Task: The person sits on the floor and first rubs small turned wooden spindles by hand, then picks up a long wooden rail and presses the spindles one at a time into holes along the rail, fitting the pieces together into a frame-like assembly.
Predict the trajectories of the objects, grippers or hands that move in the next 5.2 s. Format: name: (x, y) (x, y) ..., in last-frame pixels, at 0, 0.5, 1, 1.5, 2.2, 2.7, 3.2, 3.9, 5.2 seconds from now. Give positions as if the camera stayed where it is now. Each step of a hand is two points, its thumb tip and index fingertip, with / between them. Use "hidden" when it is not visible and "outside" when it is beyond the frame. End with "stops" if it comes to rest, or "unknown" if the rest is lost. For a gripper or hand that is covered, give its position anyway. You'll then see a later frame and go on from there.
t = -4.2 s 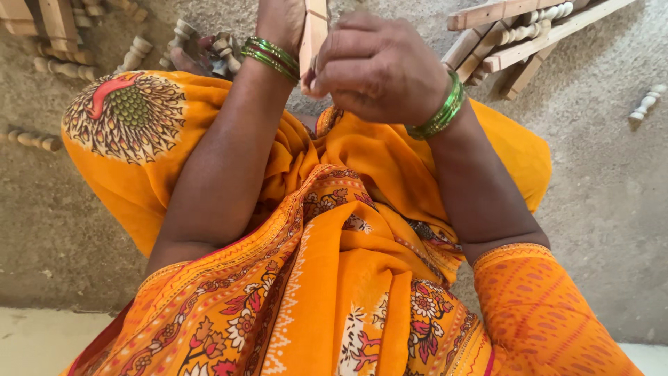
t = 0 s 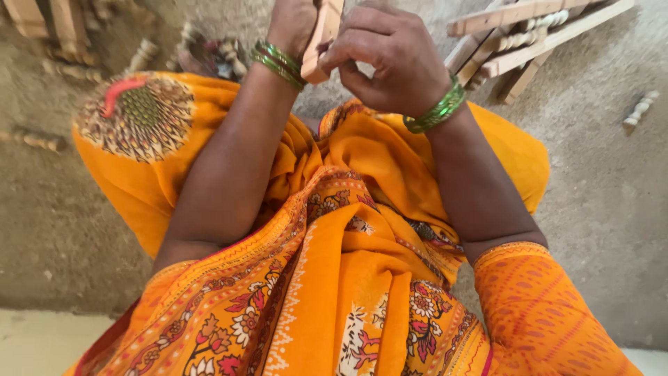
long grooved wooden rail: (328, 23) outside outside outside outside outside outside outside outside
small dark red sandpaper piece: (324, 48) hidden hidden hidden hidden (432, 10) (358, 80) (369, 56) (351, 91)
left hand: outside outside outside (340, 0)/outside (356, 13)/outside (386, 57)/outside (359, 21)/outside (359, 24)/outside (348, 19)/(369, 0)
right hand: (350, 56)/(342, 62) (342, 58)/(336, 63) (358, 109)/(345, 110) (353, 102)/(340, 105) (378, 67)/(362, 71) (440, 13)/outside (369, 96)/(359, 90) (376, 76)/(365, 69) (368, 110)/(351, 106)

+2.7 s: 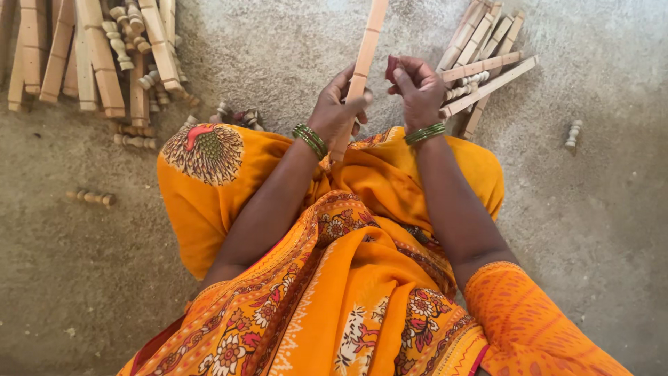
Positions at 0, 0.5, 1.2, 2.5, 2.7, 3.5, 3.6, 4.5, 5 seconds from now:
long grooved wooden rail: (363, 63) (358, 51) (362, 58) (353, 64) (360, 59) (374, 66) (369, 68) (389, 57) (406, 67)
small dark red sandpaper piece: (391, 68) (350, 107) (355, 93) (346, 112) (353, 104) (377, 72) (366, 83) (377, 75) (414, 58)
left hand: (366, 96)/(357, 63) (345, 80)/(350, 65) (345, 83)/(350, 70) (338, 80)/(350, 70) (342, 79)/(353, 67) (366, 109)/(365, 75) (369, 113)/(363, 69) (362, 125)/(365, 80) (361, 132)/(372, 88)
right hand: (397, 69)/(397, 60) (359, 119)/(351, 113) (361, 106)/(353, 102) (359, 126)/(347, 122) (363, 117)/(350, 114) (386, 75)/(377, 71) (378, 85)/(368, 84) (382, 82)/(375, 79) (423, 61)/(414, 56)

